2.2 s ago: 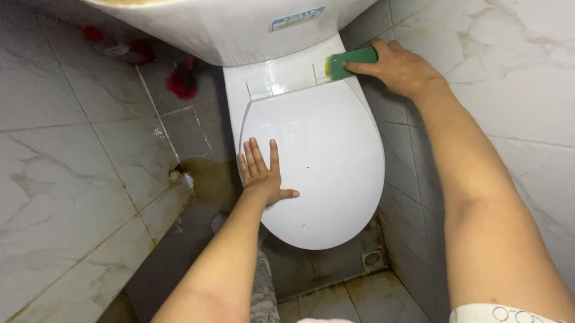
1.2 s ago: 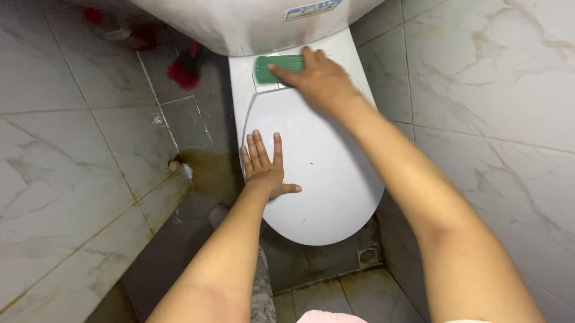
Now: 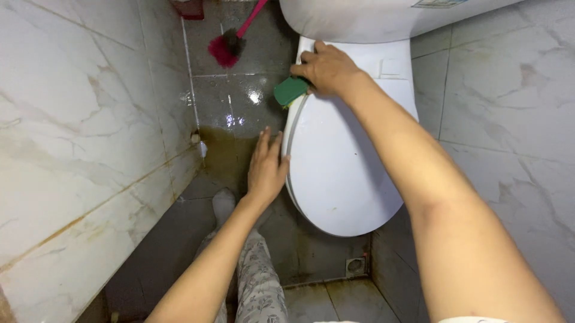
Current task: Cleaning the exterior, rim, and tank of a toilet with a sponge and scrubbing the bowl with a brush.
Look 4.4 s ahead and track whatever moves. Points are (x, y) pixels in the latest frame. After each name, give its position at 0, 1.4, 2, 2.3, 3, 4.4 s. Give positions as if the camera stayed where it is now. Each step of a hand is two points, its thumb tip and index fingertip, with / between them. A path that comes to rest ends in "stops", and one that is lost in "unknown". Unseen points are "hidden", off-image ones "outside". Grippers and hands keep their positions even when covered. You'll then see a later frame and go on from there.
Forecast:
green scrub brush with yellow bristles: (293, 89) (380, 100) (316, 128) (357, 84) (356, 161) (396, 145)
left hand: (290, 158)/(279, 132) (294, 156)/(286, 128) (290, 162)/(285, 133) (293, 163)/(287, 135) (290, 167)/(282, 140) (292, 170)/(289, 142)
right hand: (308, 89)/(292, 71) (373, 105)/(376, 98) (315, 141)/(317, 111) (339, 108)/(345, 77) (356, 165)/(367, 149) (386, 149)/(403, 130)

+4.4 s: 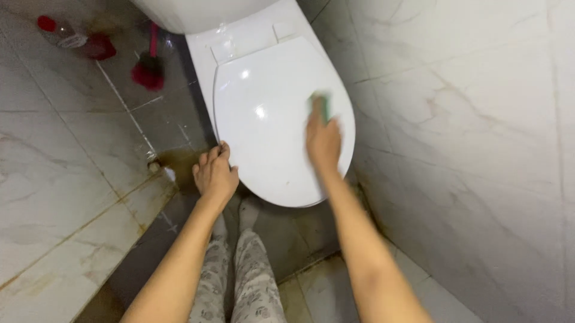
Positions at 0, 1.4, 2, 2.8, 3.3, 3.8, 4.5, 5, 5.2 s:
green scrub brush with yellow bristles: (321, 109) (290, 65) (240, 151) (221, 122) (224, 132) (289, 178) (283, 197) (281, 196) (326, 153)
left hand: (237, 169)/(224, 144) (243, 170)/(218, 140) (217, 165)/(207, 150) (211, 165)/(206, 151) (214, 169)/(208, 155) (231, 167)/(221, 149) (237, 173)/(226, 151) stops
right hand: (314, 116)/(320, 91) (280, 84)/(286, 62) (241, 154)/(226, 138) (220, 144)/(206, 121) (220, 152)/(211, 129) (285, 175)/(275, 190) (269, 203)/(279, 182) (271, 200)/(276, 183) (311, 158)/(310, 166)

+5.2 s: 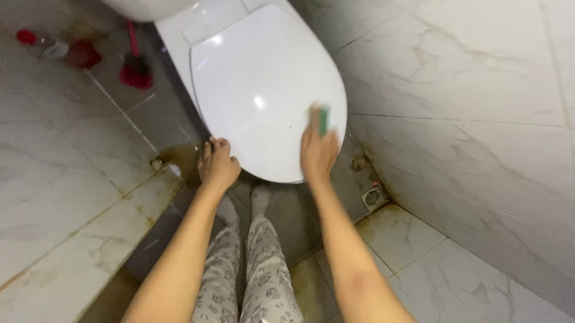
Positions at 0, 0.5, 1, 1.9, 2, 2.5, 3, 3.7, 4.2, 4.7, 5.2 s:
green scrub brush with yellow bristles: (321, 121) (290, 84) (339, 124) (335, 108) (349, 77) (334, 57) (308, 27) (340, 151) (298, 172) (264, 169) (181, 89)
left hand: (232, 159)/(221, 138) (225, 155)/(223, 136) (243, 148)/(221, 131) (259, 156)/(246, 117) (260, 156)/(246, 118) (258, 158)/(245, 118) (245, 153)/(242, 122) (254, 158)/(244, 117) (212, 178)/(201, 151) (192, 188)/(180, 164) (196, 188)/(181, 165)
right hand: (305, 128)/(307, 138) (270, 107)/(272, 86) (319, 130)/(333, 113) (316, 116)/(323, 98) (329, 83)/(342, 65) (314, 66)/(328, 39) (292, 41)/(300, 11) (322, 151)/(343, 137) (290, 166)/(300, 161) (253, 168)/(260, 174) (192, 110)/(166, 85)

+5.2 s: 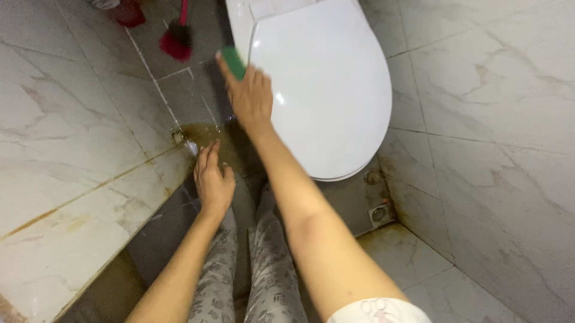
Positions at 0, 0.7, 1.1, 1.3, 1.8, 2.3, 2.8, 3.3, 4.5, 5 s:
green scrub brush with yellow bristles: (234, 65) (235, 86) (244, 56) (277, 160) (289, 176) (311, 197) (340, 175) (336, 177) (363, 56) (358, 32)
left hand: (225, 166)/(215, 141) (224, 160)/(213, 136) (223, 158)/(214, 134) (230, 159)/(222, 135) (257, 166)/(257, 142) (272, 163)/(273, 141) (297, 176)/(301, 151) (311, 179)/(321, 141) (310, 173)/(332, 133) (304, 162)/(333, 132)
right hand: (237, 88)/(222, 58) (243, 102)/(248, 97) (254, 78)/(249, 70) (290, 160)/(273, 156) (298, 188)/(276, 178) (311, 205)/(294, 199) (332, 175)/(347, 176) (329, 179)/(340, 178) (374, 50)/(375, 42) (361, 21)/(364, 14)

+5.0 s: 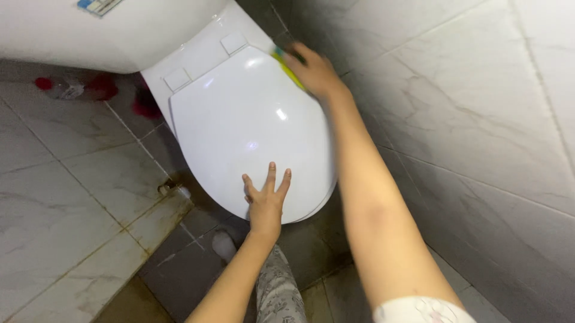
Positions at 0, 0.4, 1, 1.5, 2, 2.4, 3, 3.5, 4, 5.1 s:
green scrub brush with yellow bristles: (289, 66) (336, 120) (342, 184) (344, 184) outside outside (207, 47) (78, 94) (122, 110) (163, 64)
white toilet lid: (253, 135) (253, 135) (263, 141) (256, 150) (173, 87) (152, 27) (117, 19) stops
left hand: (265, 204)/(289, 169) (269, 206)/(293, 169) (250, 201)/(217, 181) (238, 205)/(214, 187) (102, 127)/(131, 116) (42, 63)/(99, 58) (8, 140)/(67, 120) (30, 206)/(70, 177) (37, 220)/(77, 191) (89, 209)/(113, 189)
right hand: (285, 59)/(294, 46) (333, 114)/(345, 101) (338, 186)/(351, 185) (335, 188)/(363, 185) (244, 10)/outside outside (179, 64)/(234, 17) (113, 86)/(53, 94) (146, 117)/(101, 100) (142, 45)/(171, 54)

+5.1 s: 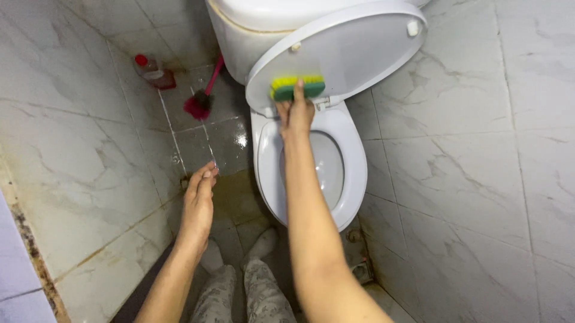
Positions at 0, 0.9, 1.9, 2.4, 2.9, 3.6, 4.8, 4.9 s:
green scrub brush with yellow bristles: (297, 88) (360, 54) (358, 77) (377, 50) (357, 85) (300, 109) (315, 89) (297, 80)
left hand: (206, 173)/(213, 163) (287, 116)/(287, 106) (281, 142)/(280, 135) (269, 146)/(268, 138) (246, 152)/(245, 143) (222, 170)/(223, 159) (202, 178)/(204, 167) (203, 178)/(205, 168)
right hand: (302, 73)/(299, 82) (364, 56)/(364, 53) (365, 67)/(345, 73) (389, 47)/(393, 41) (359, 82)/(357, 83) (299, 98)/(308, 107) (292, 97)/(336, 88) (285, 93)/(323, 79)

